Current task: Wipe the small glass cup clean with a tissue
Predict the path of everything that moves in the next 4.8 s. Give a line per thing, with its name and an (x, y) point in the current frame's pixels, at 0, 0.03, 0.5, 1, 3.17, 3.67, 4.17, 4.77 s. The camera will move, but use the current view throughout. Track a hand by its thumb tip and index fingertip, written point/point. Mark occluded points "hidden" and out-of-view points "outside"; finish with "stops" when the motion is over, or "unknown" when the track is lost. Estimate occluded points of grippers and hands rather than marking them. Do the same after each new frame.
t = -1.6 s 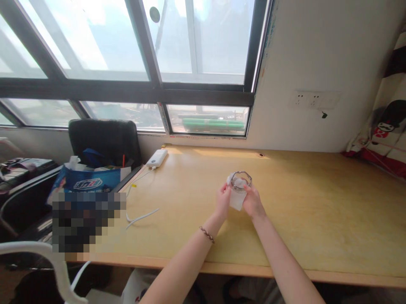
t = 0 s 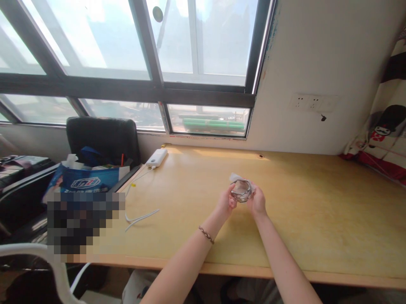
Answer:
small glass cup: (241, 191) (241, 189) (229, 182) (234, 182) (247, 192) (260, 183) (294, 173) (293, 171)
white tissue: (235, 179) (238, 177) (236, 192) (244, 191) (265, 230) (263, 210) (301, 191) (304, 190)
left hand: (234, 185)/(235, 193) (233, 185)/(235, 191) (234, 186)/(229, 182) (227, 182)/(235, 184) (240, 194)/(246, 189) (251, 197)/(250, 188) (257, 203)/(257, 196) (257, 202)/(259, 198)
right hand: (253, 185)/(245, 179) (252, 184)/(245, 179) (239, 187)/(239, 179) (245, 185)/(242, 178) (251, 210)/(252, 197) (258, 191)/(259, 191) (293, 177)/(295, 178) (294, 176)/(295, 176)

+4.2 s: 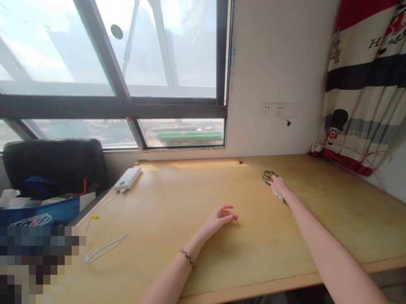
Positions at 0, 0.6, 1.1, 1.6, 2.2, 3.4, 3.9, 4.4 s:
white tissue: (277, 194) (280, 192) (237, 197) (223, 210) stops
left hand: (232, 216)/(234, 209) (233, 216)/(235, 211) (226, 209)/(226, 201) (218, 208)/(219, 207) (217, 209)/(216, 202) (215, 206)/(219, 205) (209, 207)/(211, 206) (214, 207)/(215, 205)
right hand: (269, 181)/(271, 182) (270, 181)/(271, 180) (244, 184)/(241, 186) (231, 198)/(228, 197) (232, 199)/(233, 194) (231, 204)/(230, 201) (232, 205)/(230, 203) (229, 202)/(230, 199)

